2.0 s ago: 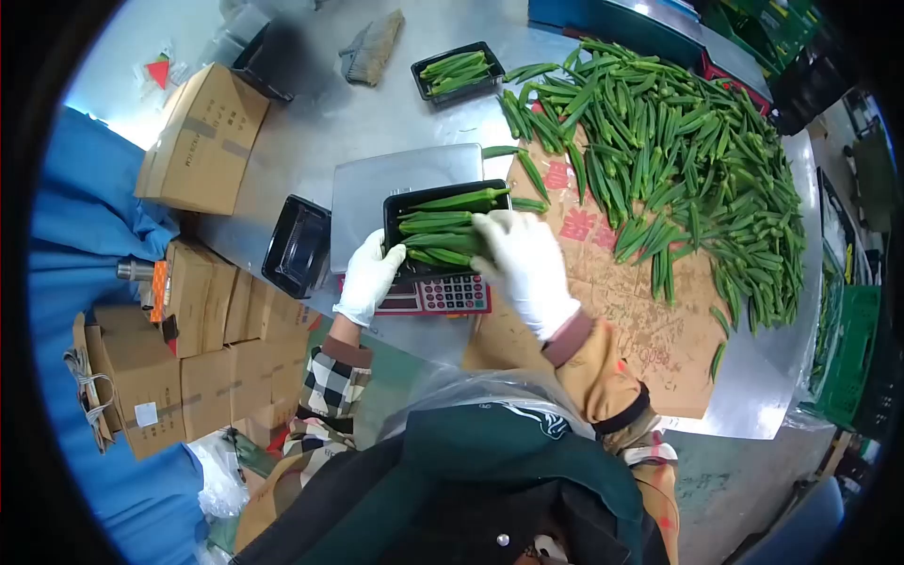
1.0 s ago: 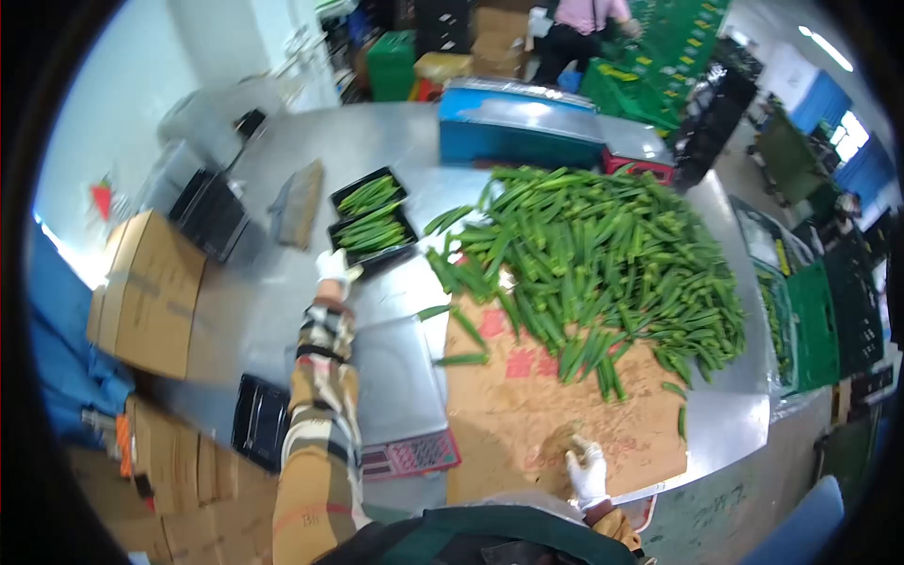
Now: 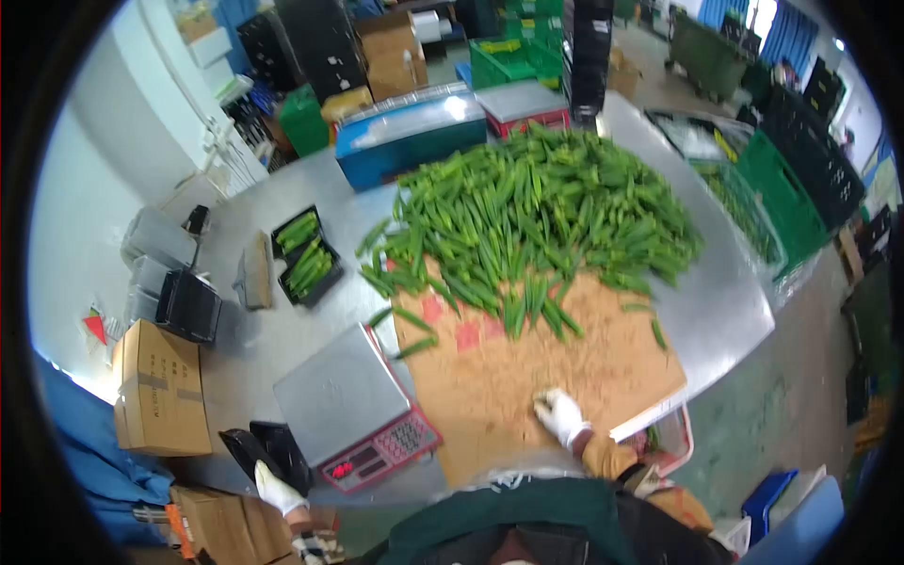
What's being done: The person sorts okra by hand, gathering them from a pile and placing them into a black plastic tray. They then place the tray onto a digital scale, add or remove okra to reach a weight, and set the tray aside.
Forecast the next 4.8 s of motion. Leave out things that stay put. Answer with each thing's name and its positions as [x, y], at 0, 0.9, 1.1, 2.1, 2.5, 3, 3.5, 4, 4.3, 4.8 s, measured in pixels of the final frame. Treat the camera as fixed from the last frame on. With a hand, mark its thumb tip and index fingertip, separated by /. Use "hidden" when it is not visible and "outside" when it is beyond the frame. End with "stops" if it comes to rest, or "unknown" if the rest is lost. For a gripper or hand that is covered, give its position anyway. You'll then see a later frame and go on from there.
black plastic tray: [251, 455] [334, 404] stops
bunch of green okra: hidden hidden hidden hidden hidden hidden [512, 381] [486, 386] [499, 376] [517, 395]
bunch of green okra: hidden hidden hidden hidden hidden hidden hidden [627, 364] [598, 361] [575, 381]
left hand: [260, 462]/[258, 458] [496, 292]/[495, 278] [511, 296]/[515, 283] [490, 270]/[481, 255] [531, 346]/[532, 340] [532, 385]/[524, 365] [511, 403]/[497, 378] [494, 395]/[474, 373] [508, 387]/[493, 372] [526, 406]/[513, 402]
right hand: [537, 406]/[537, 399] [589, 327]/[590, 317] [551, 305]/[555, 286] [528, 303]/[549, 271] [559, 369]/[562, 338] [600, 423]/[596, 411] [580, 369]/[593, 346] [620, 372]/[637, 354] [594, 372]/[607, 349] [570, 396]/[587, 374]

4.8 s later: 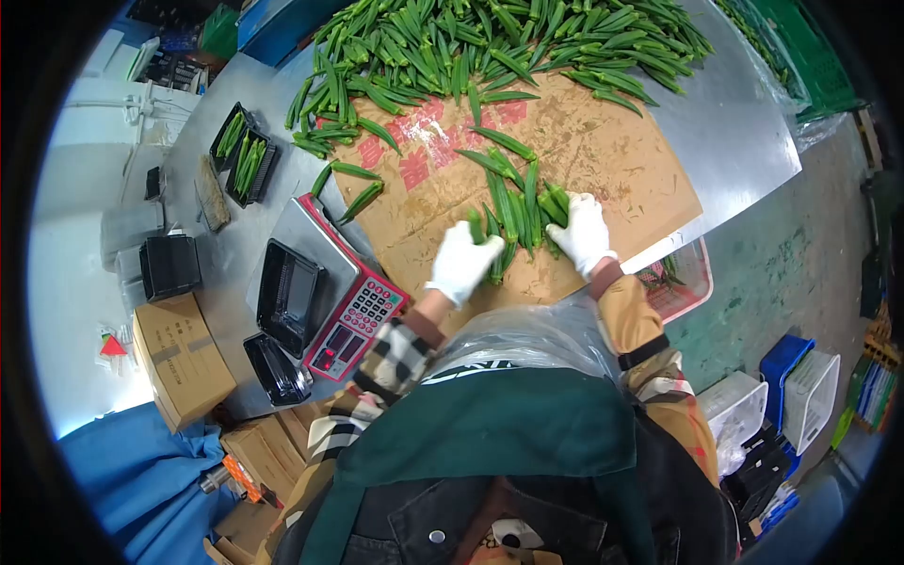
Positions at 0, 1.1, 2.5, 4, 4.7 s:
black plastic tray: [291, 295] [291, 295] [291, 295] [291, 295] [256, 223]
bunch of green okra: [480, 232] [437, 231] [461, 256] [284, 300] [251, 227]
bunch of green okra: [555, 206] [661, 237] [516, 242] hidden hidden
left hand: [493, 244]/[479, 241] [448, 237]/[438, 224] [456, 257]/[482, 231] [248, 357]/[254, 350] [239, 264]/[243, 261]
right hand: [552, 225]/[569, 196] [650, 245]/[661, 215] [512, 259]/[498, 233] [489, 252]/[488, 255] [484, 256]/[485, 261]

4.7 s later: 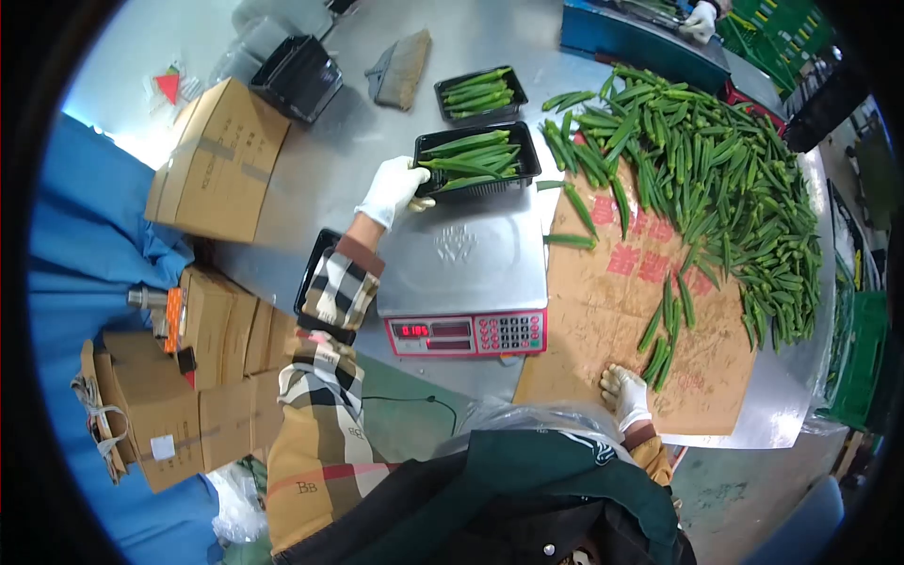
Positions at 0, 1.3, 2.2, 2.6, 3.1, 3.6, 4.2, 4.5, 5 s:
black plastic tray: [477, 160] [490, 108] stops
black plastic tray: [322, 280] [335, 279] [463, 268] stops
bunch of green okra: [473, 158] [490, 106] stops
bunch of green okra: hidden hidden hidden [588, 243] [594, 218] [658, 322] [643, 292] [639, 288] [669, 206]
bunch of green okra: hidden [659, 364] [662, 354] [660, 367] [640, 380] [682, 299] [687, 301] [658, 293] [728, 377]
left hand: [426, 173]/[428, 174] [346, 291]/[352, 301] [560, 299]/[565, 280] [581, 249]/[581, 239] [596, 218]/[594, 213] [661, 336]/[651, 316] [652, 305]/[647, 300] [650, 294]/[645, 289] [682, 217]/[675, 216]
right hand: [616, 367]/[610, 369] [610, 365]/[605, 366] [649, 360]/[688, 348] [657, 376]/[671, 363] [647, 388]/[657, 377] [685, 309]/[698, 301] [691, 309]/[701, 305] [669, 298]/[668, 301] [726, 388]/[728, 373]

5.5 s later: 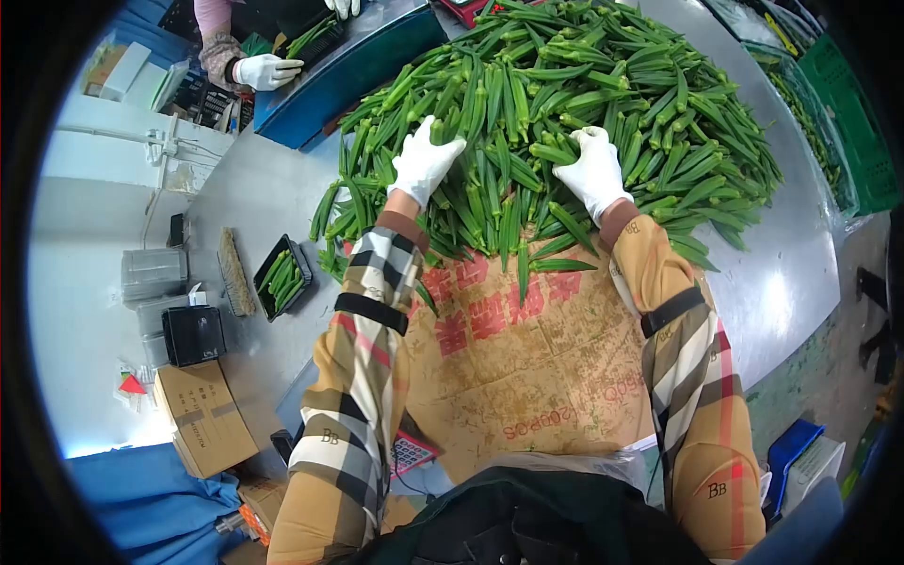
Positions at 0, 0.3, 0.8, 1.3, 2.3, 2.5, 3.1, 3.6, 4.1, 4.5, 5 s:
bunch of green okra: [441, 134] [498, 192] [480, 347] [518, 402] [526, 430] [537, 428] [482, 451] [282, 467] [331, 441] [331, 441] [344, 430]
bunch of green okra: [557, 150] [539, 207] [671, 344] [600, 395] [589, 436] [580, 440] hidden hidden hidden hidden hidden
green okra pod: hidden hidden hidden hidden hidden hidden hidden hidden hidden [592, 384] [409, 459]
left hand: [463, 142]/[448, 127] [509, 203]/[504, 189] [504, 367]/[502, 348] [524, 421]/[523, 409] [516, 455]/[543, 420] [478, 444]/[533, 429] [442, 484]/[493, 430] [270, 494]/[275, 444] [272, 472]/[257, 455] [287, 483]/[280, 472] [336, 470]/[334, 461]
right hand: [559, 171]/[570, 140] [541, 227]/[547, 195] [654, 359]/[664, 336] [606, 403]/[611, 385] [586, 444]/[573, 416] [582, 443]/[570, 424] [532, 510]/[506, 472] [603, 440]/[586, 421] [586, 390]/[593, 370] [592, 387]/[593, 373] [412, 466]/[408, 441]

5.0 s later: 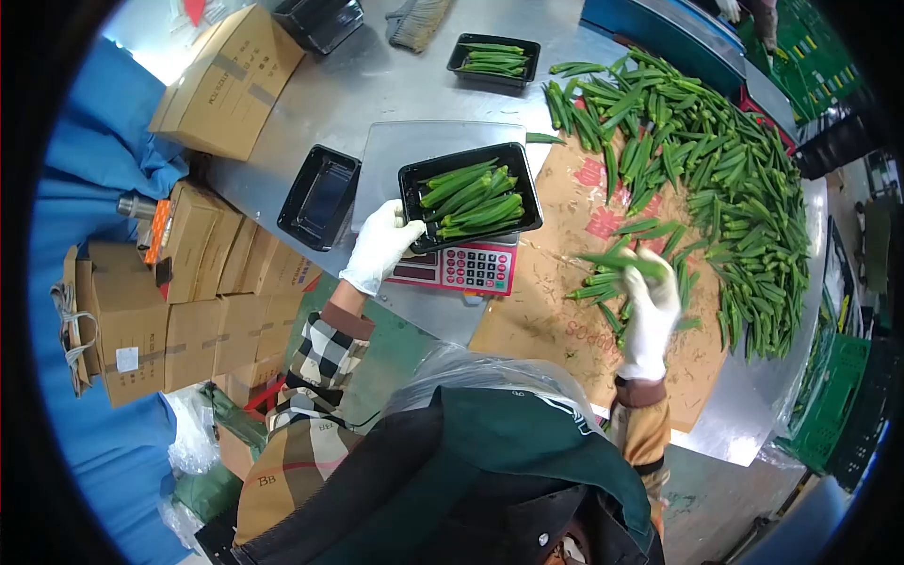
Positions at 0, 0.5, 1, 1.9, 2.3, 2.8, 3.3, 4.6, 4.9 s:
black plastic tray: [470, 196] [479, 196] [495, 78] [491, 68] stops
black plastic tray: [319, 198] [319, 198] [319, 198] [325, 197] [322, 199] [422, 172] stops
bunch of green okra: [472, 199] [480, 202] [495, 77] [495, 68] stops
bunch of green okra: hidden hidden hidden hidden hidden hidden [644, 301] [669, 271] [666, 277]
bunch of green okra: hidden hidden hidden hidden [683, 288] [682, 284] [696, 292] [678, 283] [695, 312]
left hand: [420, 225]/[418, 216] [420, 215]/[422, 211] [456, 81]/[456, 80] [318, 200]/[311, 200] [322, 210]/[324, 210] [397, 217]/[399, 206] [609, 260]/[617, 244] [664, 291]/[658, 270] [651, 295]/[655, 270]
right hand: [628, 269]/[640, 249] [583, 303]/[588, 287] [592, 333]/[598, 320] [648, 347]/[647, 345] [677, 292]/[691, 289] [674, 293]/[687, 286] [682, 284]/[682, 284] [669, 298]/[691, 294] [685, 321]/[690, 315]

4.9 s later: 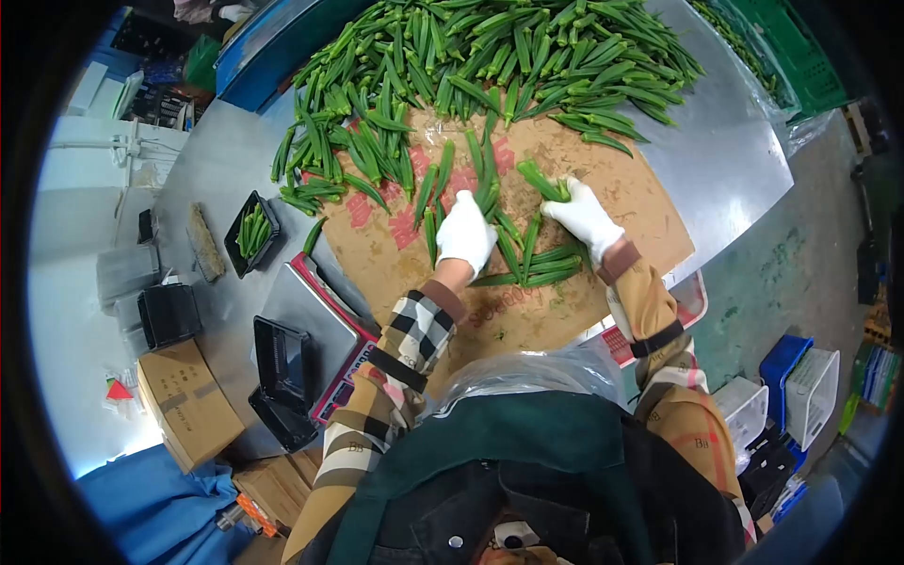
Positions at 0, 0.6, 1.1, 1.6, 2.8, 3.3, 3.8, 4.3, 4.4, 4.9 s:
black plastic tray: [284, 363] [284, 363] [284, 363] [284, 363] [297, 351] [330, 335] [248, 246] [245, 238] stops
bunch of green okra: [483, 198] [464, 279] [269, 322] [266, 376] [296, 354] [314, 352] [248, 247] [244, 237] stops
bunch of green okra: [544, 182] [488, 255] hidden hidden hidden hidden hidden hidden hidden hidden
green okra pod: hidden hidden hidden [444, 323] [446, 313] [232, 385] hidden hidden hidden hidden
left hand: [491, 226]/[468, 206] [471, 277]/[473, 248] [290, 338]/[267, 297] [269, 385]/[246, 359] [291, 390]/[286, 381] [304, 366]/[295, 350] [238, 277]/[233, 271] [245, 282]/[241, 270] [277, 269]/[278, 255] [496, 252]/[467, 229]
right hand: [542, 204]/[545, 189] [480, 290]/[490, 236] [295, 362]/[294, 284] [308, 350]/[301, 330] [483, 299]/[480, 287] [323, 372]/[292, 346] [462, 321]/[451, 299] [541, 292]/[535, 275] [548, 290]/[538, 270] [553, 294]/[553, 263]

